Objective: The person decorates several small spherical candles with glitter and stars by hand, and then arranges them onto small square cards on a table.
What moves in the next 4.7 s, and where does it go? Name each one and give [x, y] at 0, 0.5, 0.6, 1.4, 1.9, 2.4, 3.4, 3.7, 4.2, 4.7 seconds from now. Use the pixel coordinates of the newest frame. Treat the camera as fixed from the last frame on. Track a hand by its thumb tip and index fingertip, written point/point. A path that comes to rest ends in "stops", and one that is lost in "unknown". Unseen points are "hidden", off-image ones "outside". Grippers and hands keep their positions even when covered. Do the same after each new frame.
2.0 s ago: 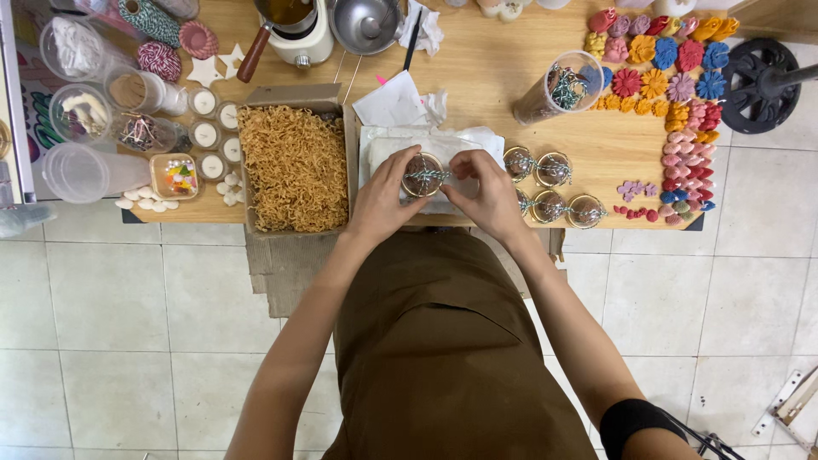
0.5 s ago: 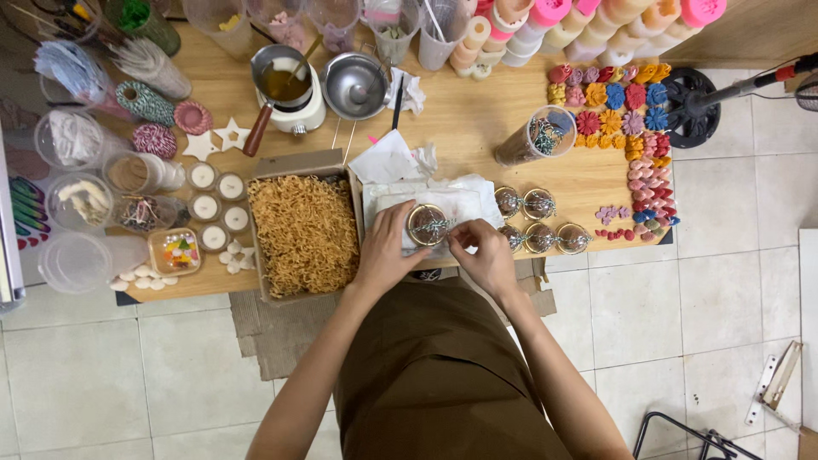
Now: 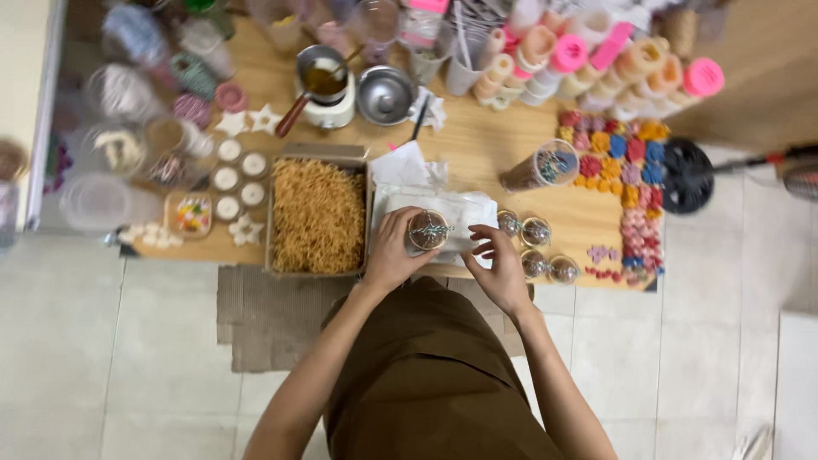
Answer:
gold-lidded candle jar with twine bow: [427, 231] [329, 294] [283, 337] outside outside outside outside outside outside outside
left hand: [437, 251]/[420, 210] [371, 286]/[316, 254] [340, 313]/[281, 287] outside outside outside outside outside outside outside
right hand: [466, 256]/[472, 229] [390, 295]/[355, 231] [357, 314]/[290, 275] outside outside outside outside outside outside outside

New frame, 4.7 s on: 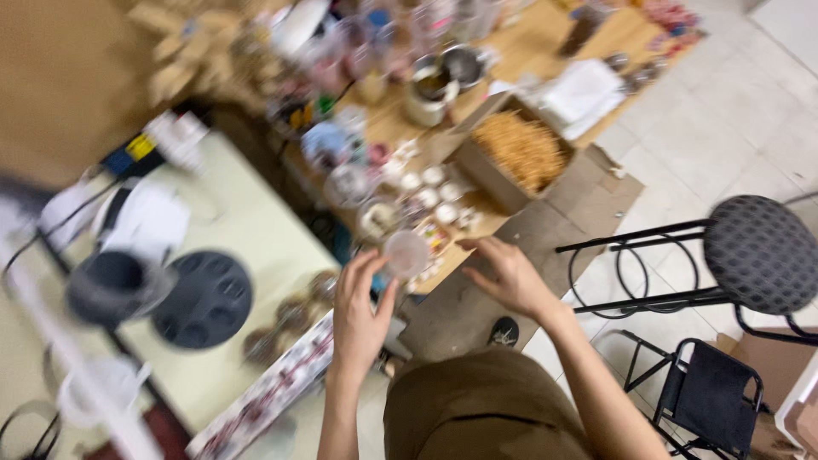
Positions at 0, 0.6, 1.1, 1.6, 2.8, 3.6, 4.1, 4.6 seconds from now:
gold-lidded candle jar with twine bow: [617, 63] [617, 63] [617, 63] [617, 63] outside [648, 28] [653, 19] [642, 23]
left hand: [392, 282]/[381, 259] [715, 184]/[707, 165] [722, 79]/[707, 67] outside outside [688, 6]/outside outside [683, 2]/outside
right hand: [465, 271]/[461, 244] [749, 191]/[744, 166] [764, 100]/[755, 78] [693, 16]/outside outside outside outside outside

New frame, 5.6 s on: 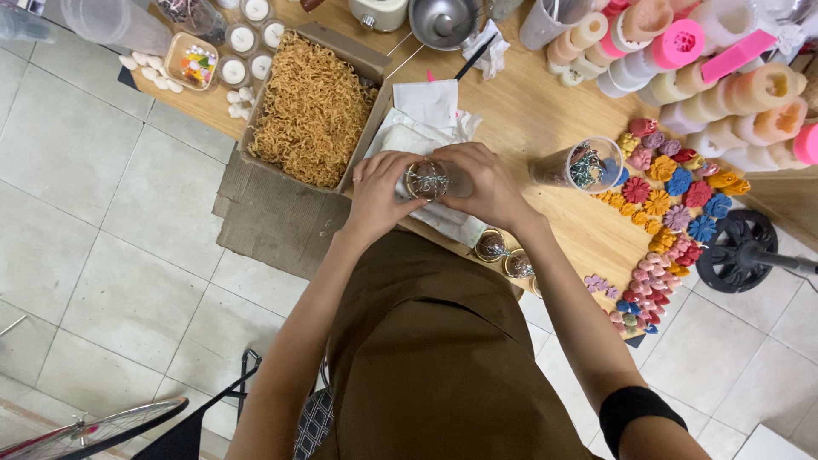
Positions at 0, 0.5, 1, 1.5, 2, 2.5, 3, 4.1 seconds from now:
left hand: [423, 204]/[419, 158] [425, 208]/[424, 161] [428, 209]/[428, 163] [427, 208]/[429, 162] [429, 209]/[432, 164] [430, 208]/[429, 161] [433, 207]/[432, 162] [447, 211]/[426, 150]
right hand: [443, 201]/[434, 156] [438, 200]/[434, 166] [445, 189]/[444, 177] [446, 190]/[444, 174] [452, 162]/[442, 147] [458, 170]/[448, 154] [455, 168]/[447, 148] [466, 198]/[469, 183]

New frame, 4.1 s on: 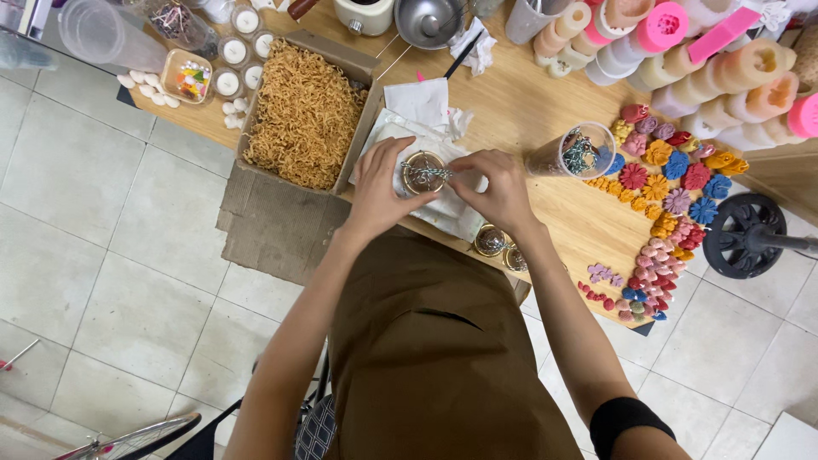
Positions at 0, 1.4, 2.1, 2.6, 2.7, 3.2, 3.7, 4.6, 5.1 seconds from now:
gold-lidded candle jar with twine bow: [424, 172] [425, 171] [427, 173] [412, 167] [412, 167] [412, 167] [410, 152] outside outside
left hand: [435, 200]/[410, 140] [438, 187]/[439, 178] [430, 206]/[441, 186] [409, 198]/[396, 185] [408, 195]/[397, 185] [407, 199]/[400, 189] [405, 201]/[385, 183] outside outside
right hand: [453, 184]/[455, 170] [445, 157]/[445, 150] [451, 156]/[449, 148] [462, 162]/[457, 149] [459, 166]/[453, 152] [441, 180]/[442, 145] [432, 179]/[413, 108] outside outside

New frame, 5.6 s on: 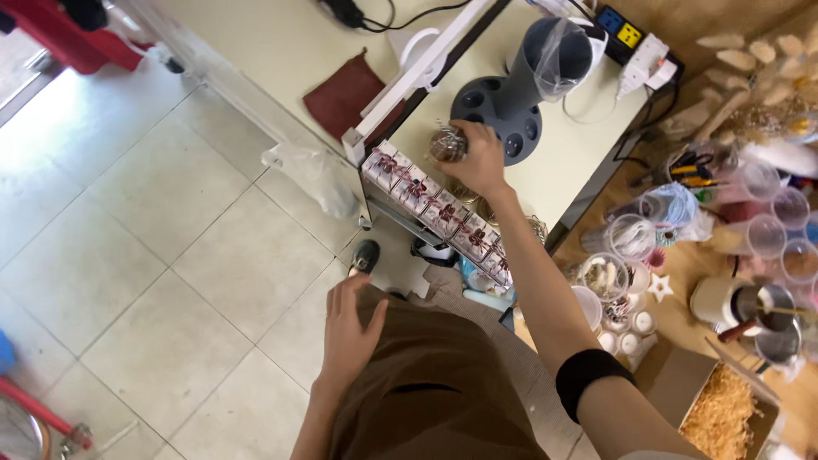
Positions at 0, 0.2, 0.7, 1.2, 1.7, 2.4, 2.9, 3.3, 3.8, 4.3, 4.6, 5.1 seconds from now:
gold-lidded candle jar with twine bow: [449, 143] [446, 136] [449, 135] [455, 144] [452, 146] [482, 129] hidden hidden hidden hidden hidden hidden
gold-lidded candle jar with twine bow: [784, 443] [784, 443] [784, 443] [784, 443] [784, 443] [784, 443] [784, 443] [784, 443] [784, 443] outside outside outside
left hand: [384, 303]/[369, 279] [397, 241]/[387, 216] [442, 150]/[450, 130] [462, 167]/[469, 150] [457, 168]/[463, 150] [524, 219]/[527, 206] outside outside outside outside outside outside
right hand: [439, 166]/[453, 125] [440, 162]/[452, 123] [480, 148]/[498, 114] [522, 220]/[542, 207] [540, 240]/[557, 228] [563, 404]/[587, 398] outside outside outside outside outside outside

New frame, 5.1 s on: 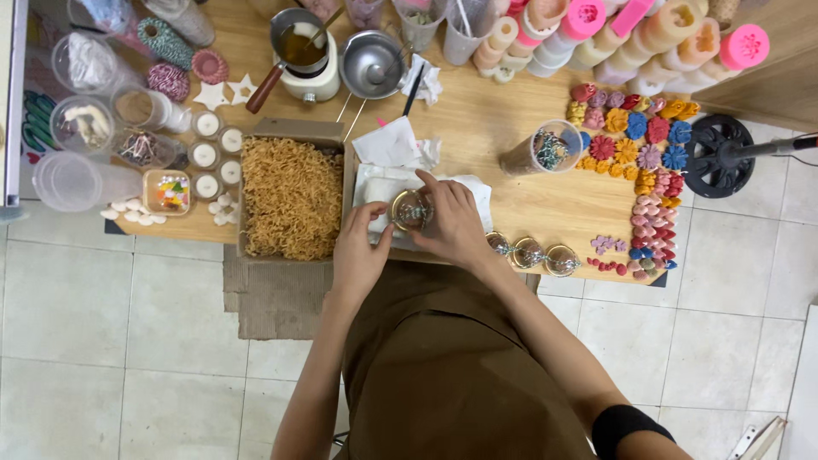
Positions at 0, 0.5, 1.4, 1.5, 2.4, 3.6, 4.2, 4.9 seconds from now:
gold-lidded candle jar with twine bow: [410, 210] [400, 195] [411, 183] [414, 182] [418, 186] [421, 193] stops
left hand: [391, 226]/[383, 206] [395, 208]/[377, 177] [406, 193]/[394, 167] [408, 191]/[392, 162] [418, 196]/[396, 173] [425, 219]/[396, 178] [426, 219]/[406, 179] [425, 219]/[409, 178]
right hand: [414, 234]/[421, 171] [430, 213]/[430, 178] [434, 198]/[437, 191] [435, 200]/[437, 192] [443, 190]/[441, 189] [450, 172]/[435, 153] [441, 177]/[424, 157] [427, 166]/[413, 151]

